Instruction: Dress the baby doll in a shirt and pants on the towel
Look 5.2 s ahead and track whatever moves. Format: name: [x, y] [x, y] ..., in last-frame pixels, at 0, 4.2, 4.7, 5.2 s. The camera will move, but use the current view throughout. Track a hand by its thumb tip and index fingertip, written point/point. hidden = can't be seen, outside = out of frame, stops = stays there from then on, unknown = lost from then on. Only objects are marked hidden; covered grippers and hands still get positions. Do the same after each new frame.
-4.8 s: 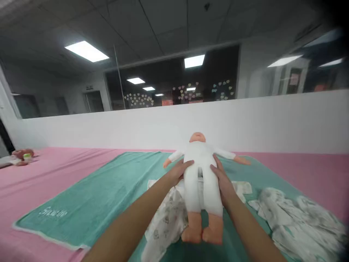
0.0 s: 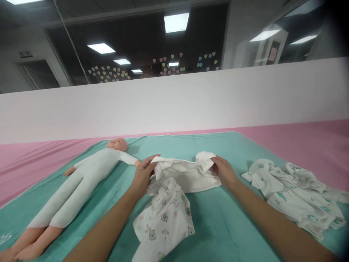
white baby shirt with teal print: [286, 195] [286, 195] [286, 195] [296, 189]

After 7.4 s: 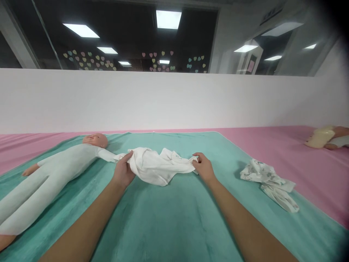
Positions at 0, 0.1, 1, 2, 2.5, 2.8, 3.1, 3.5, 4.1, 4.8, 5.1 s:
white baby shirt with teal print: [160, 165] [160, 166] [158, 169] [162, 159] [169, 174] [169, 175] [169, 175] [168, 174] [167, 169] [165, 190] [166, 190]
left hand: [135, 153]/[137, 151] [137, 154]/[137, 153] [127, 150]/[130, 153] [121, 147]/[127, 147] [145, 164]/[143, 166] [148, 163]/[147, 166] [149, 160]/[144, 166] [146, 157]/[145, 162] [140, 158]/[140, 158] [149, 165]/[147, 169] [152, 173]/[150, 172]
right hand: [195, 161]/[193, 156] [196, 164]/[192, 155] [196, 161]/[199, 166] [213, 149]/[211, 152] [211, 153]/[209, 151] [184, 164]/[184, 170] [184, 162]/[189, 170] [177, 176]/[182, 182] [189, 173]/[181, 174] [195, 162]/[197, 160] [190, 165]/[194, 161]

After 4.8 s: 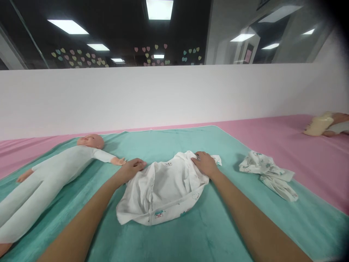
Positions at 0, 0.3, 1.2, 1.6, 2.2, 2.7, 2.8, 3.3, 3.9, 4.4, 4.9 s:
white baby shirt with teal print: [164, 188] [164, 187] [166, 184] [163, 181] [159, 169] [158, 169] [159, 170] [162, 170] [162, 169] [161, 168] [157, 170]
left hand: [146, 164]/[145, 168] [149, 171]/[148, 170] [159, 175]/[150, 180] [145, 162]/[143, 162] [124, 159]/[128, 153] [124, 159]/[126, 152] [128, 161]/[128, 154] [152, 169]/[157, 168] [150, 166]/[149, 159] [152, 168]/[151, 159] [148, 164]/[150, 159]
right hand: [194, 157]/[195, 155] [188, 161]/[193, 156] [198, 151]/[197, 147] [194, 151]/[196, 153] [197, 148]/[198, 152] [196, 149]/[192, 147] [195, 151]/[191, 148] [191, 156]/[191, 154] [176, 167]/[175, 160] [173, 165]/[173, 162] [166, 156]/[168, 153]

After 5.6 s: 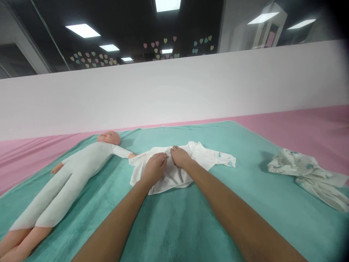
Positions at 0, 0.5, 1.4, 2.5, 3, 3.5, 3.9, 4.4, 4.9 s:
white baby shirt with teal print: [171, 167] [172, 165] [176, 165] [179, 166] [179, 165] [181, 166] [180, 168] [181, 168] [182, 170]
left hand: [164, 160]/[168, 157] [180, 171]/[179, 157] [189, 186]/[193, 171] [202, 198]/[206, 177] unknown
right hand: [174, 158]/[171, 151] [176, 165]/[174, 153] [216, 160]/[221, 165] [221, 160]/[225, 162] [226, 157]/[230, 160] [230, 152]/[232, 157] [220, 161]/[216, 151] [222, 155]/[219, 151] [224, 157]/[223, 152]

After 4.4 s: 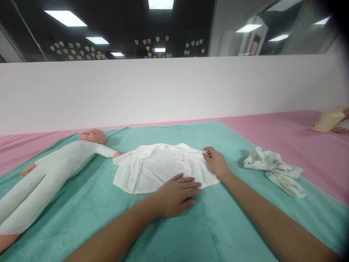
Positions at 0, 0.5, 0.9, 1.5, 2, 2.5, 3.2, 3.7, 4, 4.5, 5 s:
left hand: [195, 202]/[205, 193] [143, 153]/[145, 150] [123, 158]/[122, 157] [117, 148]/[117, 146] [118, 156]/[116, 149] [124, 161]/[121, 160] [115, 157]/[111, 164] [111, 163]/[111, 159] [114, 165]/[113, 158] [114, 160]/[115, 162] [114, 157]/[117, 157]
right hand: [205, 154]/[203, 150] [207, 155]/[207, 151] [211, 155]/[211, 156] [217, 150]/[213, 145] [211, 153]/[208, 150] [189, 164]/[184, 161] [121, 173]/[119, 174] [114, 177]/[116, 184] [128, 162]/[131, 174] [151, 154]/[152, 153] [151, 150]/[153, 144]

